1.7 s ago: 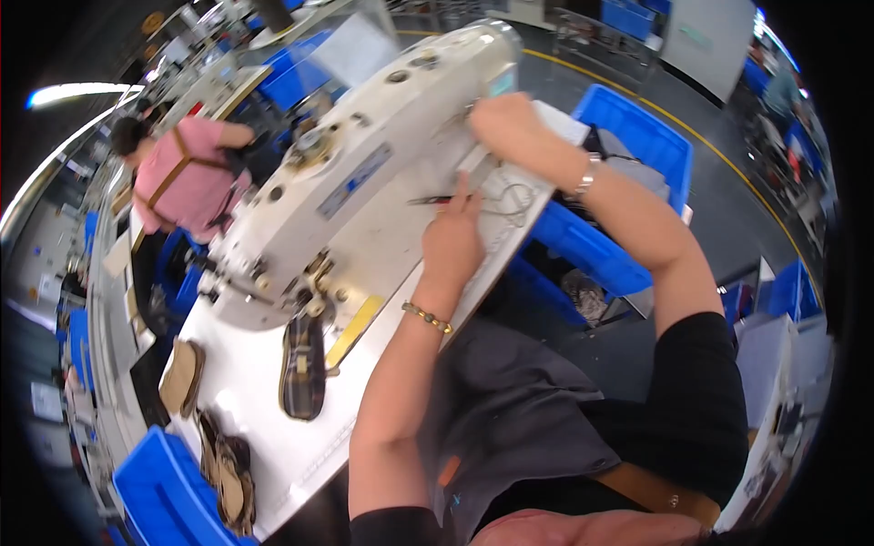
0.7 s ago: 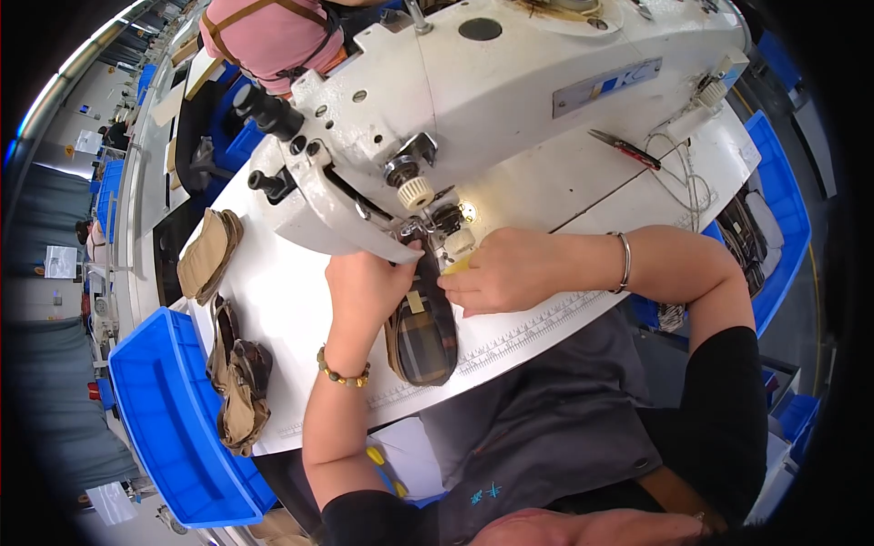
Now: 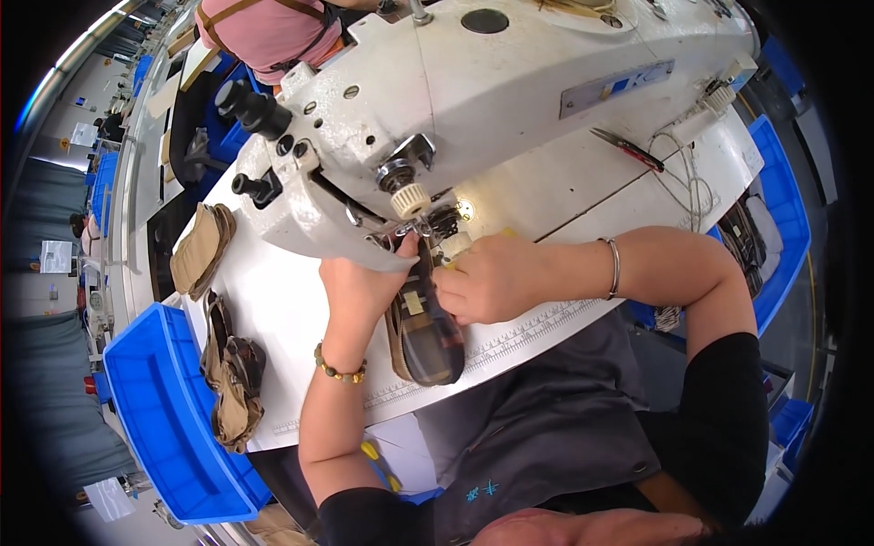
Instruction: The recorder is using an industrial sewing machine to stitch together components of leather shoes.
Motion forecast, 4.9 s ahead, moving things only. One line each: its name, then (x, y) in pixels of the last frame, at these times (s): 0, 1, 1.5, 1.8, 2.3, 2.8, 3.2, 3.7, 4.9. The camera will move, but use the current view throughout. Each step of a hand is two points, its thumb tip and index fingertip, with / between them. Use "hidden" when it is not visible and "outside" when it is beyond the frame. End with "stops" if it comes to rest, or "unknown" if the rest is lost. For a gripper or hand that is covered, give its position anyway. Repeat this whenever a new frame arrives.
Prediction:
dark plaid shoe piece with tan lining: (425, 321) (426, 325) (431, 320) (428, 306) (419, 282) (426, 270) (426, 264) (424, 261) (423, 279)
left hand: (411, 242)/(388, 229) (400, 282)/(415, 256) (399, 273)/(412, 248) (418, 302)/(410, 263) (425, 331)/(435, 291) (433, 309)/(443, 283) (435, 309)/(441, 275) (435, 298)/(440, 272) (404, 283)/(409, 265)
right hand: (461, 310)/(460, 292) (463, 292)/(464, 282) (460, 279)/(459, 273) (471, 315)/(472, 303) (472, 318)/(465, 302) (482, 320)/(482, 307) (474, 311)/(472, 296) (475, 320)/(474, 304) (442, 274)/(460, 256)

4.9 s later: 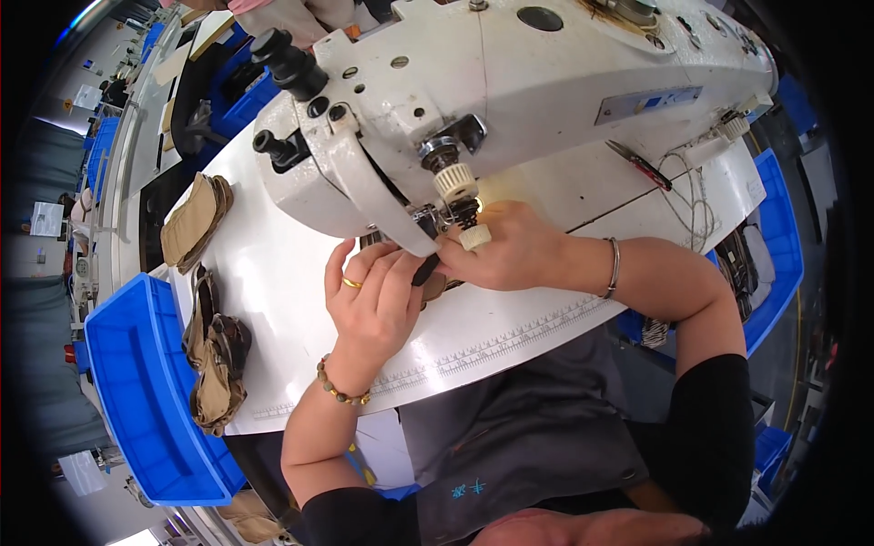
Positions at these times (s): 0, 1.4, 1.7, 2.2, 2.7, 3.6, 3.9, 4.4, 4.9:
dark plaid shoe piece with tan lining: (426, 270) (425, 277) (431, 271) (429, 254) (427, 243) (390, 251) (392, 245) (400, 250) (411, 245)
left hand: (406, 272)/(413, 255) (433, 303)/(431, 268) (424, 293)/(427, 271) (420, 282)/(429, 268) (432, 290)/(444, 266) (412, 245)/(408, 229) (418, 237)/(408, 228) (384, 238)/(361, 250) (413, 250)/(395, 247)
right hand: (445, 267)/(465, 251) (464, 283)/(472, 278) (470, 288)/(478, 280) (467, 295)/(468, 287) (473, 307)/(480, 300) (466, 264)/(467, 260) (468, 261)/(469, 257) (445, 244)/(448, 239) (456, 257)/(452, 250)

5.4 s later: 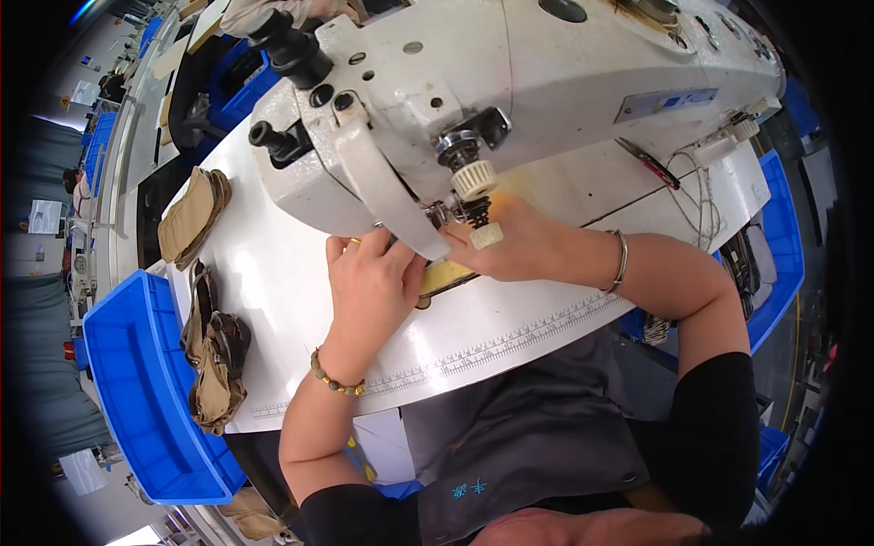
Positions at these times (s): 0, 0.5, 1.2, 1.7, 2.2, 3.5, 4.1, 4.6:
dark plaid shoe piece with tan lining: (395, 240) (421, 238) (430, 236) (419, 238) (423, 236) (318, 264) (321, 268) (326, 275)
left hand: (417, 255)/(414, 232) (420, 255)/(416, 236) (421, 247)/(416, 230) (410, 228)/(398, 220) (414, 231)/(399, 209) (411, 239)/(400, 226) (411, 250)/(416, 232) (410, 259)/(429, 236)
right hand: (454, 251)/(463, 244) (480, 233)/(483, 230) (475, 254)/(454, 246) (479, 248)/(480, 246) (485, 249)/(485, 244) (473, 263)/(477, 259) (456, 260)/(464, 257) (460, 278)/(466, 271)

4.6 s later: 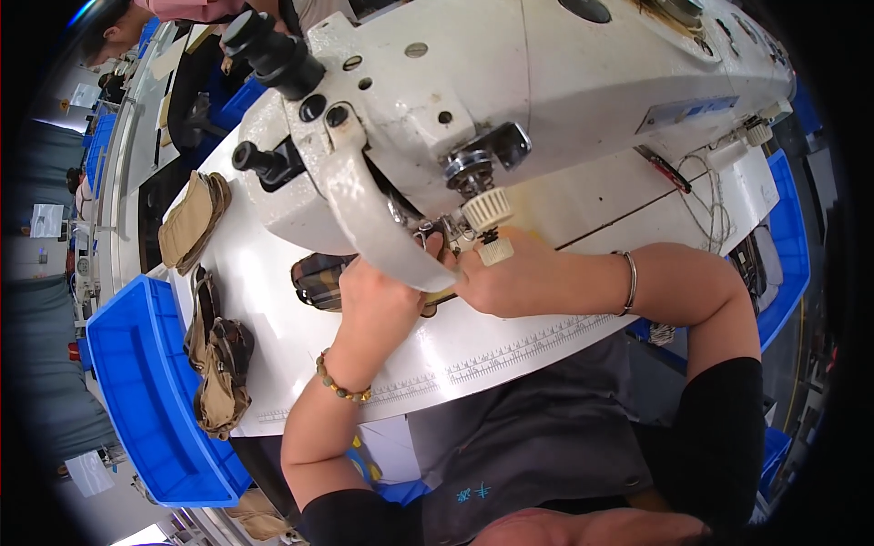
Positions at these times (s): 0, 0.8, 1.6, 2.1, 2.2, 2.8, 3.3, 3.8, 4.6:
dark plaid shoe piece with tan lining: (330, 280) (327, 277) (327, 277) (325, 279) (321, 279) (306, 282) (310, 293) (324, 302) (329, 309)
left hand: (416, 263)/(436, 240) (410, 260)/(430, 241) (418, 258)/(439, 236) (417, 250)/(428, 232) (418, 255)/(426, 236) (395, 257)/(391, 243) (387, 254)/(396, 245) (410, 253)/(418, 245) (413, 263)/(437, 235)
right hand: (467, 282)/(474, 276) (468, 270)/(474, 265) (472, 272)/(478, 267) (478, 263)/(455, 244) (476, 263)/(453, 249) (454, 243)/(447, 240) (460, 251)/(461, 243) (461, 250)/(468, 243) (472, 267)/(476, 268)

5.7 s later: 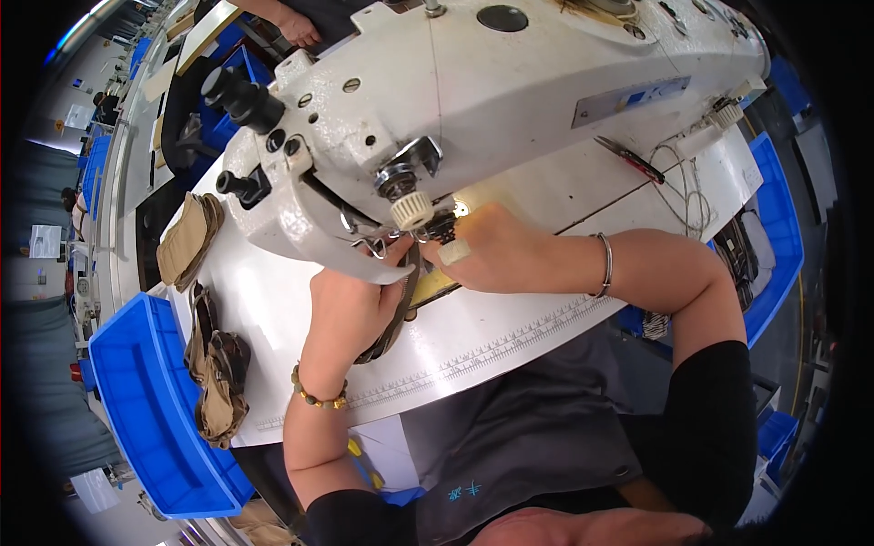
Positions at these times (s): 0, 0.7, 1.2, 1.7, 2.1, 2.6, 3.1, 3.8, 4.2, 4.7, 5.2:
dark plaid shoe piece with tan lining: (393, 317) (402, 326) (381, 314) (394, 333) (403, 323) (404, 318) (422, 329) (438, 324) (423, 308) (424, 300) (425, 296)
left hand: (392, 280)/(398, 246) (396, 278)/(394, 250) (334, 256)/(340, 247) (372, 284)/(392, 271) (387, 272)/(391, 260) (389, 272)/(394, 252) (397, 277)/(403, 256) (405, 288)/(423, 266) (397, 266)/(409, 254) (414, 297)/(429, 279) (411, 277)/(423, 262)
right hand: (453, 256)/(451, 249) (447, 259)/(447, 248) (414, 263)/(425, 256) (417, 308)/(419, 295) (445, 306)/(437, 290) (448, 304)/(453, 293) (442, 291)/(444, 283) (467, 307)/(456, 287) (449, 293)/(450, 280) (472, 318)/(461, 298) (466, 298)/(468, 287)

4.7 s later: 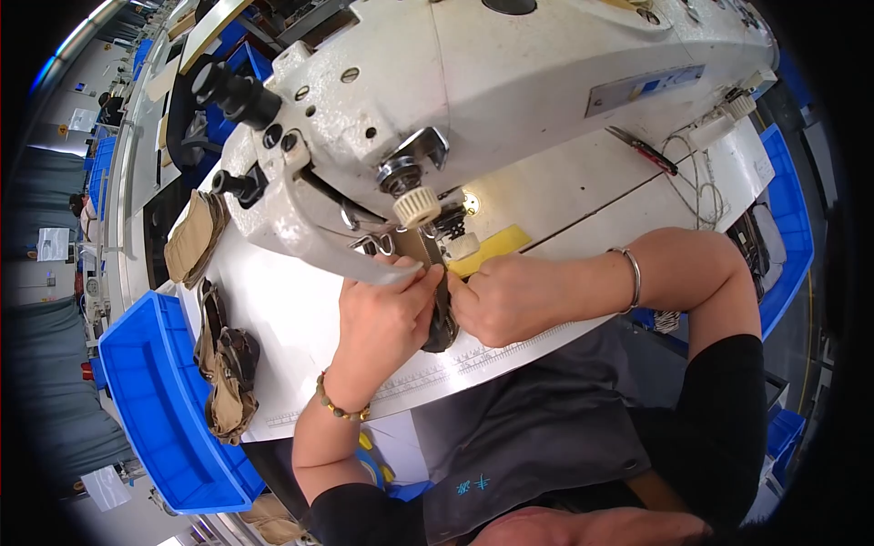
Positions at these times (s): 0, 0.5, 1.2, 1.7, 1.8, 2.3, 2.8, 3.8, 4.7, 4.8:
dark plaid shoe piece with tan lining: (434, 293) (436, 290) (411, 282) (407, 256) (408, 253) (417, 251) (420, 239) (419, 254) stops
left hand: (424, 291)/(439, 272) (421, 270)/(433, 256) (397, 278)/(381, 265) (423, 308)/(433, 281) (418, 303)/(427, 278) (430, 297)/(443, 283) (419, 257)/(424, 251) (401, 262)/(411, 244) (394, 257)/(404, 241) (400, 254)/(407, 239)
right hand: (483, 312)/(472, 292) (477, 291)/(480, 280) (469, 282)/(470, 272) (470, 302)/(468, 284) (473, 306)/(470, 286) (489, 317)/(471, 296) (455, 279)/(463, 271) (463, 284)/(461, 277) (462, 273)/(462, 267) (461, 273)/(461, 267)

